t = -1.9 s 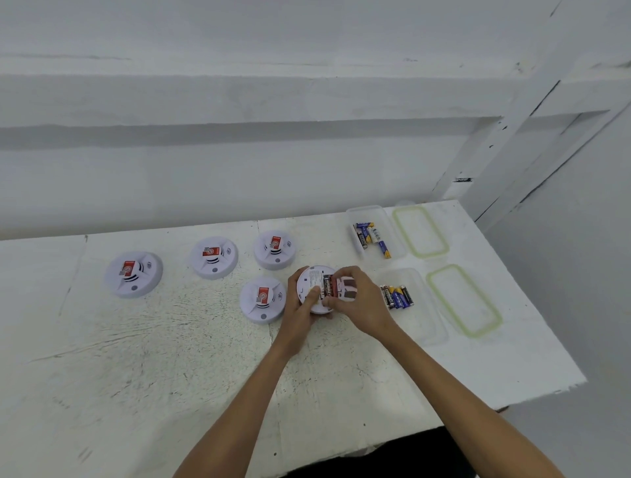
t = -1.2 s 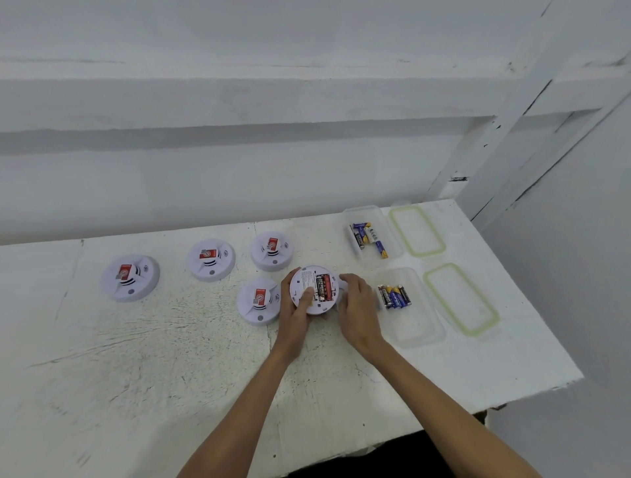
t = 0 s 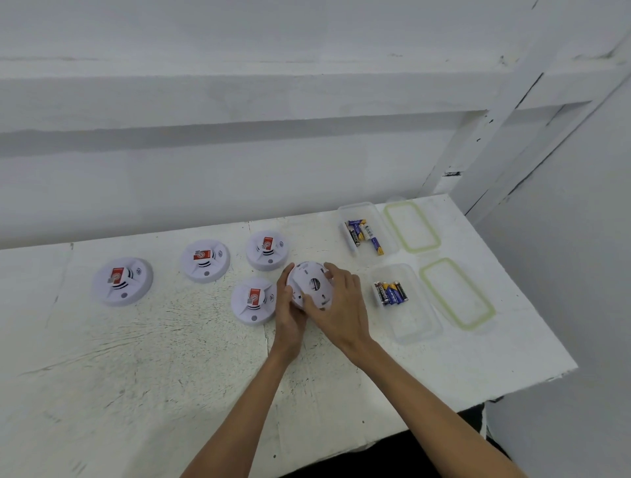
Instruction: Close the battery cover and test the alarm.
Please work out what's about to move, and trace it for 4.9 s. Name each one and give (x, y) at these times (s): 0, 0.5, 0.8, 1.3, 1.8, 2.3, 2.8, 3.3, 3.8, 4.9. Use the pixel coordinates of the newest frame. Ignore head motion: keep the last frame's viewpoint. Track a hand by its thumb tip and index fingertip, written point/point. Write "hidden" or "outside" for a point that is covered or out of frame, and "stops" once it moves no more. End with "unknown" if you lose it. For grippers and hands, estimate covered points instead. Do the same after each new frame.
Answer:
round white smoke alarm: (309, 286) (313, 284) (314, 286) (313, 289) (312, 288) (310, 287) (312, 288) (321, 283) (327, 278) (321, 280)
left hand: (290, 284)/(290, 269) (301, 286)/(297, 270) (305, 284)/(296, 269) (304, 287)/(299, 272) (302, 283)/(296, 270) (296, 280)/(294, 269) (299, 287)/(296, 273) (295, 283)/(305, 269) (312, 289)/(310, 272) (320, 295)/(309, 282)
right hand: (304, 295)/(328, 263) (311, 297)/(328, 265) (311, 297)/(317, 265) (313, 298)/(319, 264) (312, 312)/(326, 274) (310, 309)/(325, 272) (314, 310)/(328, 274) (325, 293)/(330, 272) (347, 272)/(340, 278) (334, 280)/(333, 266)

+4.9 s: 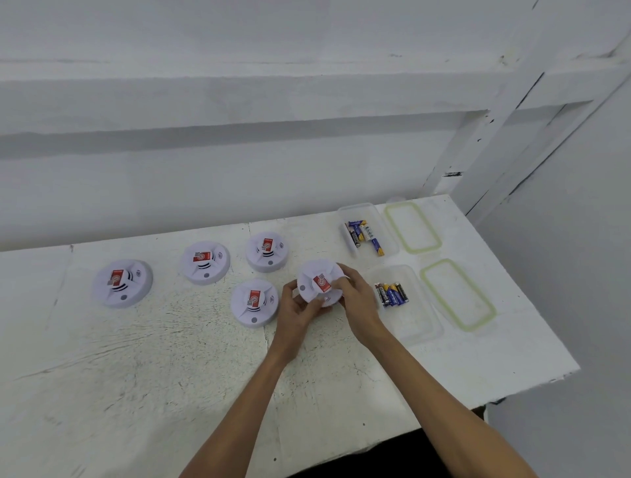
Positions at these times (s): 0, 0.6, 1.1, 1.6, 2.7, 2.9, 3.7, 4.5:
left hand: (320, 297)/(309, 284) (323, 302)/(303, 277) (327, 304)/(308, 269) (326, 304)/(308, 269) (308, 288)/(306, 271) stops

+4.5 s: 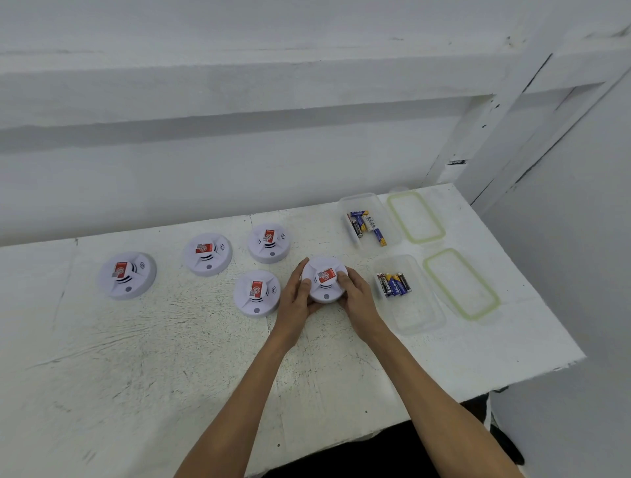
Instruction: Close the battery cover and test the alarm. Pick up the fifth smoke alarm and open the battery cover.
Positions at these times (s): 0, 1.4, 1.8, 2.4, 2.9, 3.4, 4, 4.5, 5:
round white smoke alarm: (324, 279) (325, 280) (304, 271) (181, 301) (173, 314) stops
round white smoke alarm: (256, 293) (256, 293) (256, 293) (256, 293) (256, 293) (251, 294) (258, 292) (299, 277) (314, 282)
white battery cover plate: hidden hidden hidden hidden hidden hidden hidden (298, 277) (314, 279)
left hand: (309, 279)/(308, 262) (309, 281)/(308, 264) (287, 274)/(286, 255) (196, 329)/(169, 293) (196, 341)/(155, 313) (240, 319)/(203, 280) (269, 315)/(236, 273) (272, 278)/(284, 272) (293, 274)/(311, 275)
right hand: (338, 274)/(331, 267) (337, 274)/(329, 268) (320, 262)/(310, 260) (201, 317)/(199, 282) (192, 322)/(185, 296) (248, 292)/(240, 272) (255, 314)/(265, 269) (325, 269)/(315, 290) (328, 279)/(341, 266)

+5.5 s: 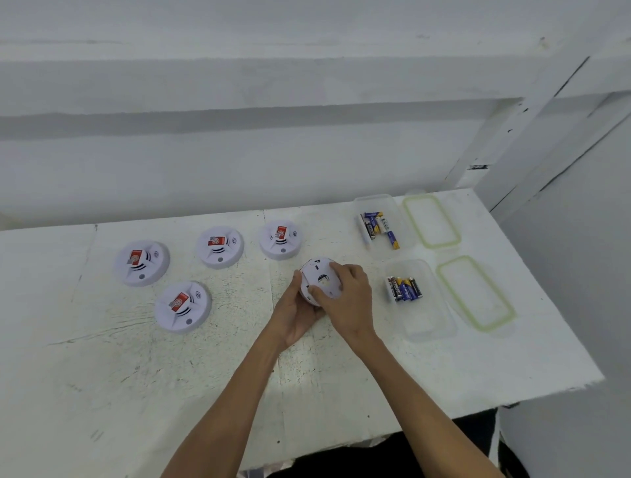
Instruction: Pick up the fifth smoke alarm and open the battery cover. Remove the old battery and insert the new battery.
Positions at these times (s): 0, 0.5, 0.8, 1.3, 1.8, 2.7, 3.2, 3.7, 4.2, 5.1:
round white smoke alarm: (321, 282) (322, 283) (323, 283) (323, 281) (324, 283) (320, 280) (319, 282) (303, 277) (310, 277) (313, 279)
white battery cover plate: (322, 279) (326, 277) (328, 279) (326, 279) (329, 275) (322, 274) (321, 286) (344, 285) stops
left hand: (300, 273)/(324, 273) (300, 272)/(326, 274) (301, 273)/(326, 274) (306, 268)/(323, 270) (304, 273)/(325, 265) (306, 268)/(319, 268) (298, 271)/(319, 269) (277, 266)/(310, 262) (287, 269)/(317, 265) (293, 271)/(321, 267)
right hand: (313, 287)/(331, 263) (311, 289)/(332, 265) (312, 291)/(334, 266) (313, 287)/(338, 262) (315, 287)/(337, 265) (310, 288)/(330, 262) (311, 292)/(333, 267) (342, 287)/(354, 278) (331, 271)/(333, 263) (318, 264)/(328, 265)

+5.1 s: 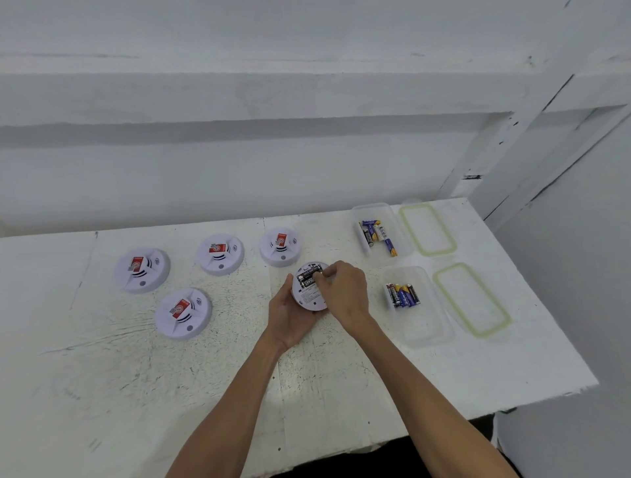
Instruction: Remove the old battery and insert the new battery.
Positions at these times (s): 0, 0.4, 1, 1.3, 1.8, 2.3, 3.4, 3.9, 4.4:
round white smoke alarm: (314, 286) (314, 287) (320, 288) (326, 288) (327, 289) (328, 290) (328, 293) (329, 295) (326, 288)
black AA battery: (310, 281) (310, 282) (327, 278) (401, 259) (410, 287) (413, 293) stops
black AA battery: (309, 274) (309, 275) (314, 273) (323, 274) (324, 276) (324, 275) hidden hidden (331, 270)
left hand: (293, 278)/(320, 273) (294, 279)/(322, 275) (295, 276)/(330, 277) (315, 278)/(336, 279) (315, 278)/(338, 279) (317, 276)/(338, 274) (315, 285)/(333, 280) (315, 288)/(332, 284) (308, 280)/(332, 277)
right hand: (318, 271)/(327, 272) (315, 268)/(325, 274) (330, 272)/(338, 265) (398, 260)/(401, 253) (417, 284)/(411, 283) (340, 271)/(342, 271) (316, 277)/(330, 278) (317, 276)/(330, 269) (333, 269)/(333, 264)

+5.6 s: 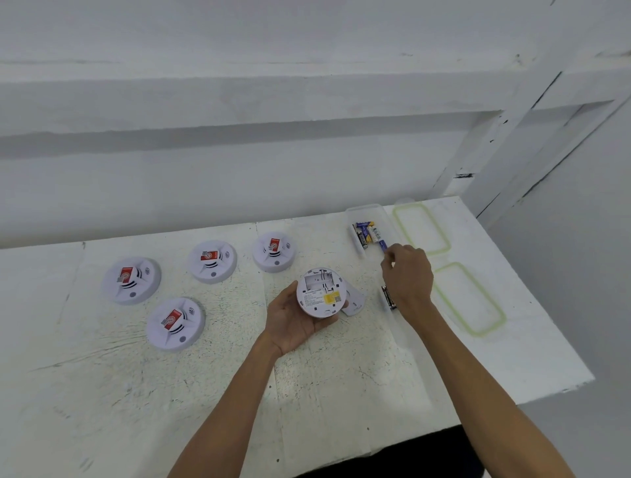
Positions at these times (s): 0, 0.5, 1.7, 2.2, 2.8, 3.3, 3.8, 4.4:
black AA battery: (391, 261) (409, 294) stops
blue and yellow AA battery: hidden (366, 241) (327, 267) (313, 281) (315, 280) (316, 280) (316, 280) hidden
blue and yellow AA battery: hidden hidden (385, 249) (385, 249) hidden hidden (361, 226) hidden
left hand: (311, 282)/(335, 281) (303, 280)/(330, 281) (302, 282)/(329, 279) (298, 282)/(324, 279) (300, 279)/(328, 280) (303, 277)/(331, 279) (305, 277)/(329, 280) (300, 280)/(322, 276)
right hand: (394, 255)/(391, 257) (371, 255)/(358, 240) (334, 255)/(336, 255) (323, 277)/(328, 276) (385, 244)/(382, 244) (380, 253)/(381, 245) (364, 230)/(369, 231) (302, 274)/(303, 270)

